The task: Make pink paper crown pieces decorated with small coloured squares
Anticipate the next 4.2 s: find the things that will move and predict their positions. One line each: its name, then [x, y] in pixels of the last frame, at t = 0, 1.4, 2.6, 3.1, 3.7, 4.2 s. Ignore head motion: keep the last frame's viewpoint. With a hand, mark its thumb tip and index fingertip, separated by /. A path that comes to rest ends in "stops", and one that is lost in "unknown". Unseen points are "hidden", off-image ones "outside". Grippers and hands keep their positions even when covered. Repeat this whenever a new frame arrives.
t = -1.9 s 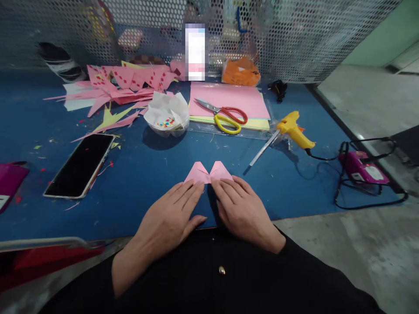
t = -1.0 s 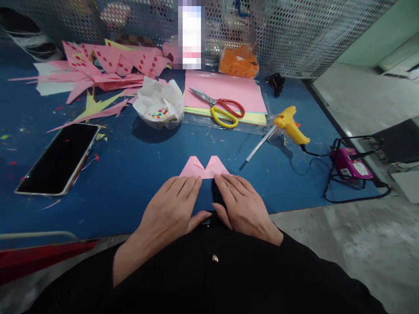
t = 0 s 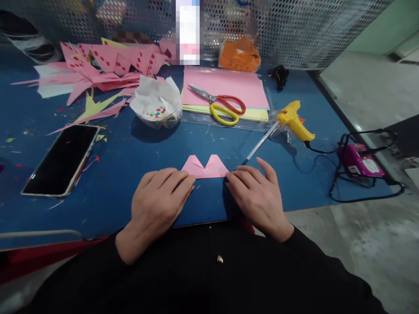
left hand: [190, 184]/[193, 180] [197, 173]/[198, 177] [199, 169]/[196, 177] [200, 168]/[193, 175] [210, 186]/[208, 172] [210, 190]/[209, 172]
right hand: [230, 180]/[225, 177] [210, 171]/[208, 175] [210, 170]/[212, 174] [211, 169]/[211, 172] [211, 170]/[213, 172] [220, 169]/[222, 173]

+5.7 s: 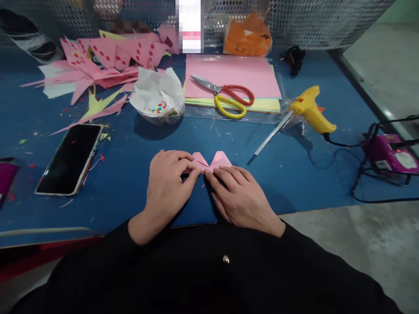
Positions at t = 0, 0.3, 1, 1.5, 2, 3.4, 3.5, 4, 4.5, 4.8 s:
folded pink paper crown piece: [209, 164] [209, 164] [208, 165] [208, 166] [208, 165] [205, 171] stops
left hand: [198, 167]/[197, 173] [192, 166]/[190, 174] [185, 167]/[184, 172] [191, 169]/[189, 175] [191, 168]/[189, 178] [186, 181]/[188, 186] [186, 182]/[189, 186] [189, 182]/[190, 187] [188, 181]/[188, 184] [188, 179]/[184, 184]
right hand: [212, 193]/[205, 172] [213, 193]/[204, 172] [208, 195]/[198, 173] [211, 194]/[204, 173] [211, 194]/[204, 174] [204, 178]/[202, 183] [204, 179]/[203, 184] [201, 179]/[201, 185] stops

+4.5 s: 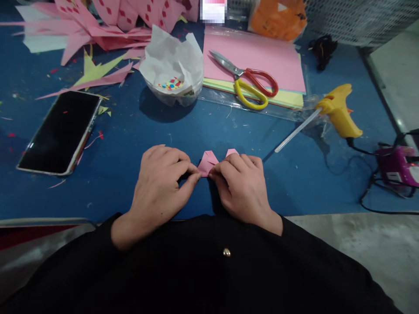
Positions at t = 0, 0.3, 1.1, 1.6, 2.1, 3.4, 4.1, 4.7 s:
folded pink paper crown piece: [217, 162] [216, 162] [220, 167] [219, 165] [223, 166] [224, 168] [222, 165] [222, 165]
left hand: [200, 171]/[198, 175] [199, 169]/[194, 175] [201, 185]/[206, 176] [205, 194]/[213, 173] [208, 193]/[216, 172] [202, 184]/[212, 178] [215, 174]/[213, 175] [215, 172]/[213, 174]
right hand: [214, 169]/[214, 175] [213, 168]/[215, 176] [223, 169]/[222, 167] [221, 169]/[223, 172] [232, 175]/[231, 158] [249, 187]/[244, 178] [233, 169]/[228, 173] [228, 168]/[226, 173]

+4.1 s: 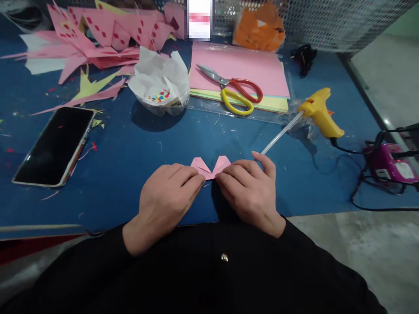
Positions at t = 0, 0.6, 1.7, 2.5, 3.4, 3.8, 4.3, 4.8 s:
left hand: [204, 179]/[202, 180] [203, 178]/[202, 179] [203, 170]/[199, 177] [203, 169]/[199, 174] [221, 201]/[215, 174] [219, 199]/[216, 175] [215, 196]/[211, 174] [196, 173]/[196, 174]
right hand: [222, 174]/[217, 178] [217, 173]/[215, 178] [218, 171]/[217, 175] [219, 170]/[219, 174] [228, 171]/[227, 173] [247, 172]/[240, 171] [216, 199]/[216, 175] [220, 196]/[214, 176]

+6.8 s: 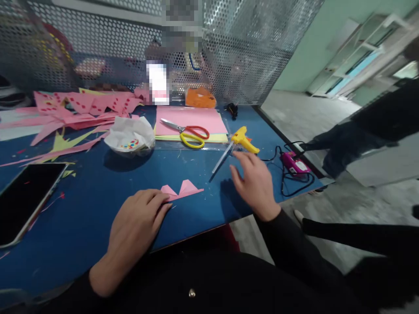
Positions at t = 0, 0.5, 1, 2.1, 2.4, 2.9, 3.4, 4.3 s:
yellow hot glue gun: [244, 140] [243, 137] [257, 135] [209, 214] [209, 213] [211, 213] [210, 215] [225, 208]
left hand: [169, 203]/[170, 200] [165, 200]/[169, 204] [171, 205]/[176, 200] stops
right hand: [232, 166]/[231, 153] [248, 148]/[248, 143] [245, 151]/[241, 149] [202, 218]/[211, 221] [202, 217]/[212, 222] [204, 218]/[213, 223] [203, 219]/[213, 224] [217, 213]/[225, 219]

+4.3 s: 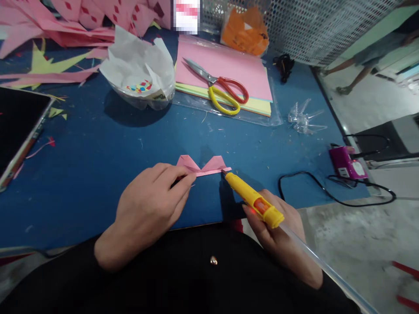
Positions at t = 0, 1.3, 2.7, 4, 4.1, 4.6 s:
yellow hot glue gun: [257, 202] [222, 208] [213, 210] [283, 177] [316, 158] [295, 141]
left hand: [190, 186]/[197, 176] [167, 188]/[176, 175] [162, 190]/[168, 179] [163, 187]/[169, 175] [165, 186]/[170, 174] [161, 181]/[169, 171]
right hand: [246, 205]/[253, 212] [213, 213]/[221, 216] [203, 214]/[216, 220] [272, 192]/[260, 193] [297, 168]/[288, 176] [290, 153]/[293, 143]

